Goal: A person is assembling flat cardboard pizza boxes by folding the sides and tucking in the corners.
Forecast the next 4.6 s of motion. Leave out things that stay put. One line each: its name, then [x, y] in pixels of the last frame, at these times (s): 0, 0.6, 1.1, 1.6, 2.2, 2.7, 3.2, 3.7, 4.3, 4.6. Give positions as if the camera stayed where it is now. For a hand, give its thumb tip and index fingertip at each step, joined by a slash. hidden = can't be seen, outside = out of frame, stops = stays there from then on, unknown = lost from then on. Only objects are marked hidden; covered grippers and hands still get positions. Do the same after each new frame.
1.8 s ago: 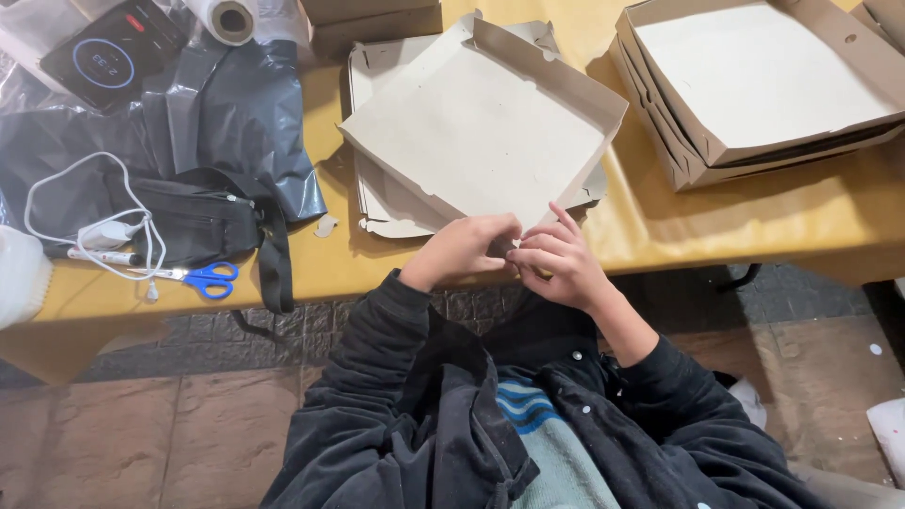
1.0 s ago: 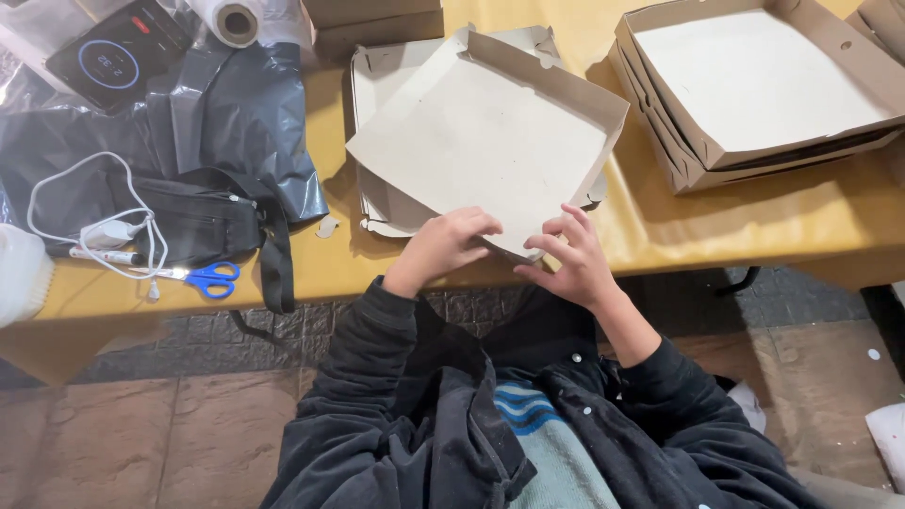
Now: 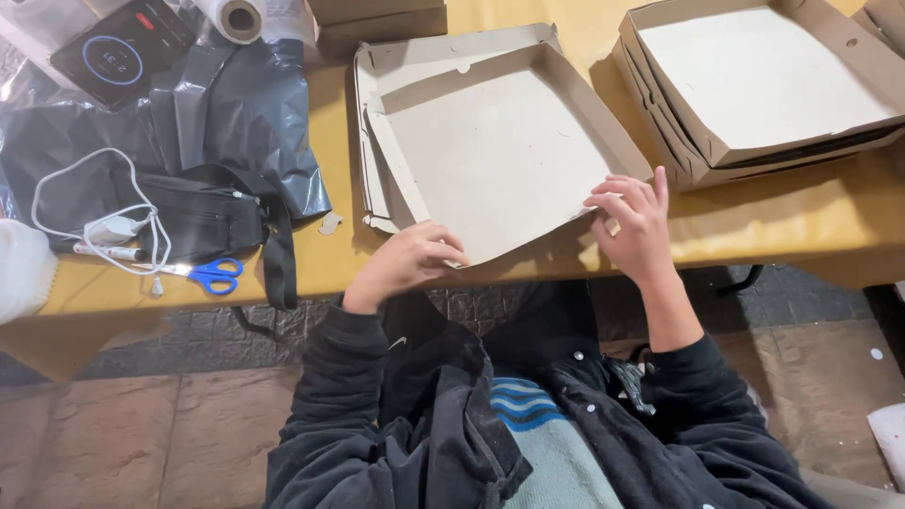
brown cardboard pizza box tray: [502, 156] [512, 144] [514, 142] [517, 138] [499, 153] [506, 147] [522, 142] [521, 138] stops
left hand: [460, 276]/[463, 267] [503, 279]/[502, 240] [502, 285]/[504, 243] [502, 279]/[505, 236] [452, 236]/[449, 227] [425, 240]/[427, 238] [498, 279]/[497, 258] [488, 265]/[492, 231] [499, 272]/[500, 237] [500, 255]/[488, 240]
right hand: [598, 215]/[588, 208] [506, 263]/[492, 259] [495, 264]/[492, 256] [492, 250]/[496, 238] [535, 258]/[534, 254] [610, 224]/[602, 220] [520, 251]/[514, 245] [495, 270]/[491, 265] [492, 257]/[491, 244] [520, 250]/[529, 228]

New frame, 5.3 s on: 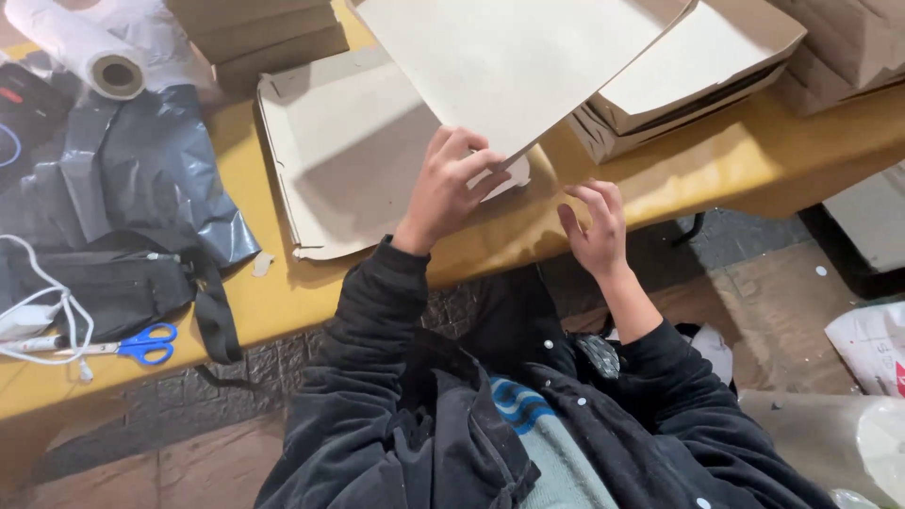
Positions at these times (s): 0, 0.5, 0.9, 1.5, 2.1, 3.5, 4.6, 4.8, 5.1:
brown cardboard pizza box tray: [518, 31] [642, 9] [661, 9] [649, 26] [645, 34] stops
left hand: [509, 172]/[502, 162] [617, 109]/[607, 100] [638, 111]/[635, 97] [640, 123]/[615, 123] [580, 147]/[583, 118] [431, 201]/[432, 200] [348, 256]/[348, 249] [338, 260]/[341, 258] [382, 281]/[381, 278]
right hand: [562, 205]/[568, 186] [624, 214]/[629, 202] [641, 218]/[646, 205] [634, 222]/[638, 209] [586, 224]/[588, 210] [522, 158]/[522, 153] [521, 175]/[523, 160] [514, 180]/[515, 165] [520, 184]/[517, 167]

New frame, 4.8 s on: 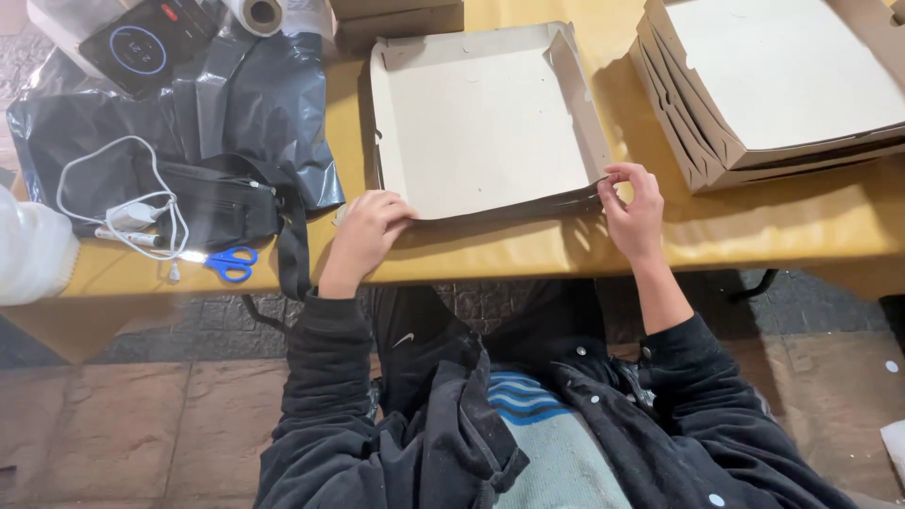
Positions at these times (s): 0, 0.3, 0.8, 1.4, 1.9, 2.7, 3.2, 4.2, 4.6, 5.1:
brown cardboard pizza box tray: [484, 127] [477, 136] [490, 138] [491, 132] [492, 131] [475, 147] [511, 146] [530, 149] [533, 142] [538, 139]
left hand: [410, 223]/[414, 222] [449, 253]/[450, 250] [485, 266]/[492, 242] [501, 274]/[503, 231] [470, 252]/[483, 225] [424, 230]/[428, 228] [474, 239]/[476, 211] [491, 261]/[496, 242] [510, 278]/[514, 243] [514, 279]/[503, 251]
right hand: [600, 186]/[606, 171] [605, 191]/[608, 173] [508, 257]/[496, 250] [489, 251]/[481, 243] [489, 258]/[499, 236] [560, 234]/[556, 225] [520, 231]/[506, 224] [563, 245]/[551, 227] [511, 266]/[499, 260] [502, 257]/[501, 250]

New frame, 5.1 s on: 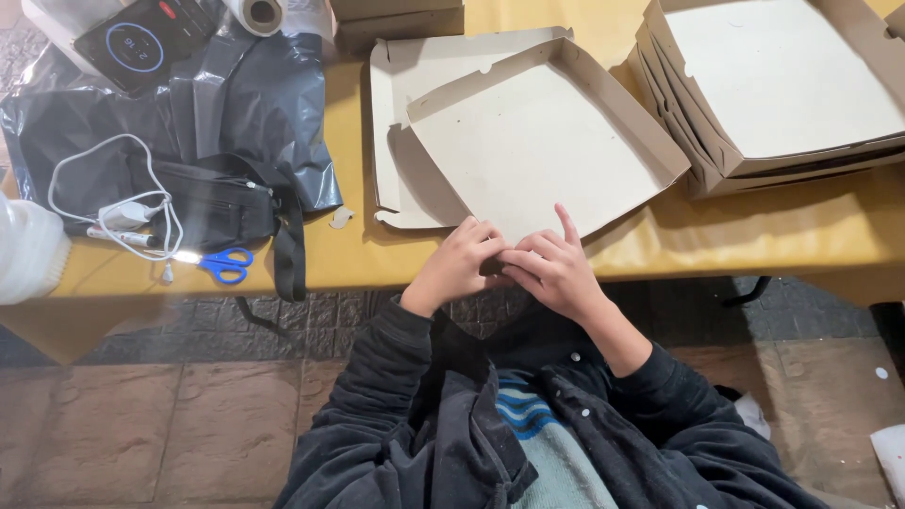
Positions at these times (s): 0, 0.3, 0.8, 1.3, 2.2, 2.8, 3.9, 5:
brown cardboard pizza box tray: [540, 147] [545, 143] [524, 155] [513, 161] [535, 154] [545, 153] [548, 148] [553, 146]
left hand: [515, 286]/[504, 258] [513, 281]/[503, 254] [479, 252]/[478, 235] [431, 227]/[433, 223] [467, 264]/[466, 260] [488, 270]/[497, 247] [500, 267]/[498, 244] [506, 267]/[515, 227]
right hand: [503, 264]/[503, 258] [502, 262]/[504, 254] [514, 275]/[519, 262] [568, 267]/[564, 258] [569, 239]/[564, 231] [496, 269]/[475, 268] [494, 258]/[493, 256] [499, 250]/[496, 246]

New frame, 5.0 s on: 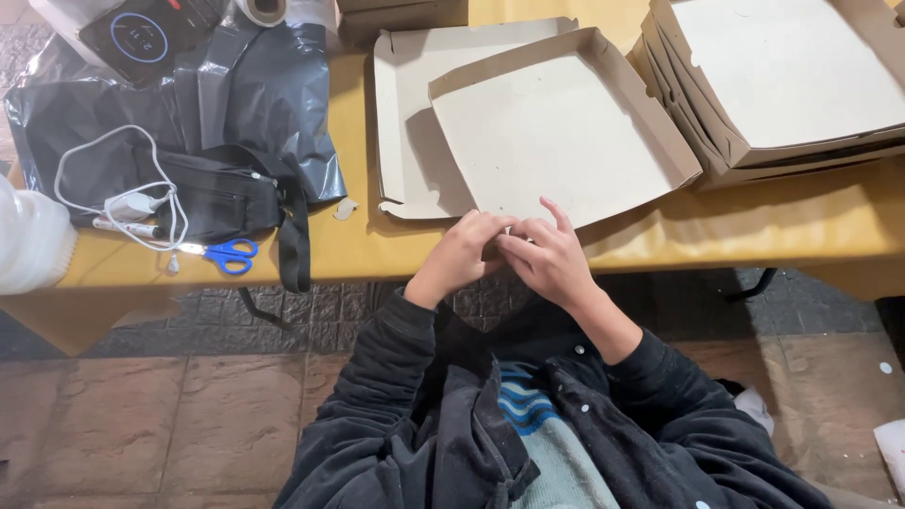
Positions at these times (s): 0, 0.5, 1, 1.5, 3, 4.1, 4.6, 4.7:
brown cardboard pizza box tray: [557, 139] [559, 136] [516, 117] [647, 59] [797, 59] stops
left hand: [510, 260]/[519, 220] [508, 256]/[509, 228] [496, 234]/[478, 220] [581, 202]/[560, 187] [746, 147]/[751, 91] [523, 203]/[520, 192] stops
right hand: [502, 243]/[500, 239] [514, 243]/[511, 235] [583, 235]/[586, 221] [625, 235]/[630, 222] [661, 244]/[664, 230] [607, 173]/[617, 157] [635, 178]/[625, 164] [631, 179]/[626, 164]

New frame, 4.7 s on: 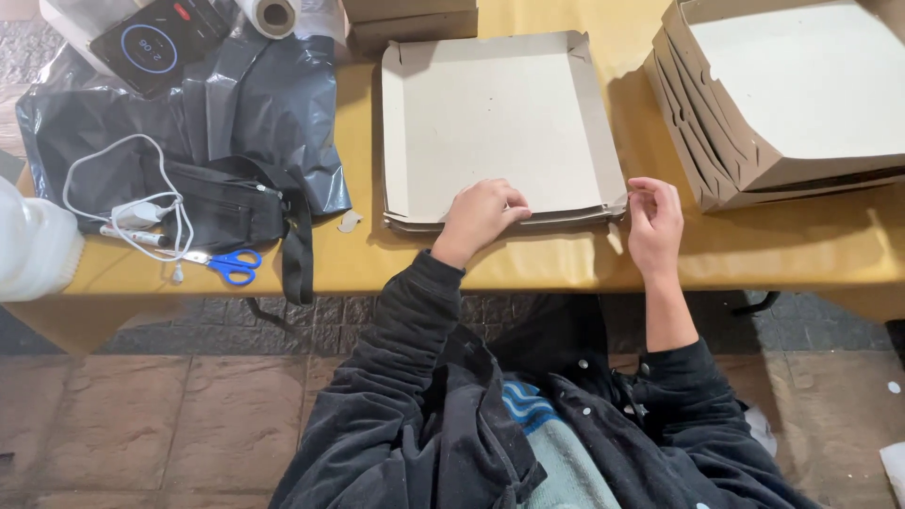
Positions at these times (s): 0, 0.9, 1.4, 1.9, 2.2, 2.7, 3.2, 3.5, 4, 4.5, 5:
brown cardboard pizza box tray: [495, 127] [496, 125] [493, 125] [493, 122] [491, 121] [501, 127] [494, 155] [500, 152] [509, 148] stops
left hand: [529, 213]/[524, 211] [528, 192]/[517, 190] [532, 191]/[524, 189] [504, 214]/[503, 202] [431, 219]/[422, 203] [413, 226]/[409, 220] [471, 283]/[467, 275] [490, 281]/[489, 259] [506, 284]/[494, 253] [505, 289]/[501, 245] [478, 265]/[488, 243]
right hand: [638, 198]/[632, 182] [642, 183]/[643, 163] [609, 183]/[614, 177] [603, 188]/[601, 176] [600, 197]/[597, 186] [617, 202]/[617, 196] [606, 206]/[606, 184] [515, 262]/[505, 247] [496, 280]/[492, 275] [491, 260]/[494, 253] [496, 274]/[502, 249]

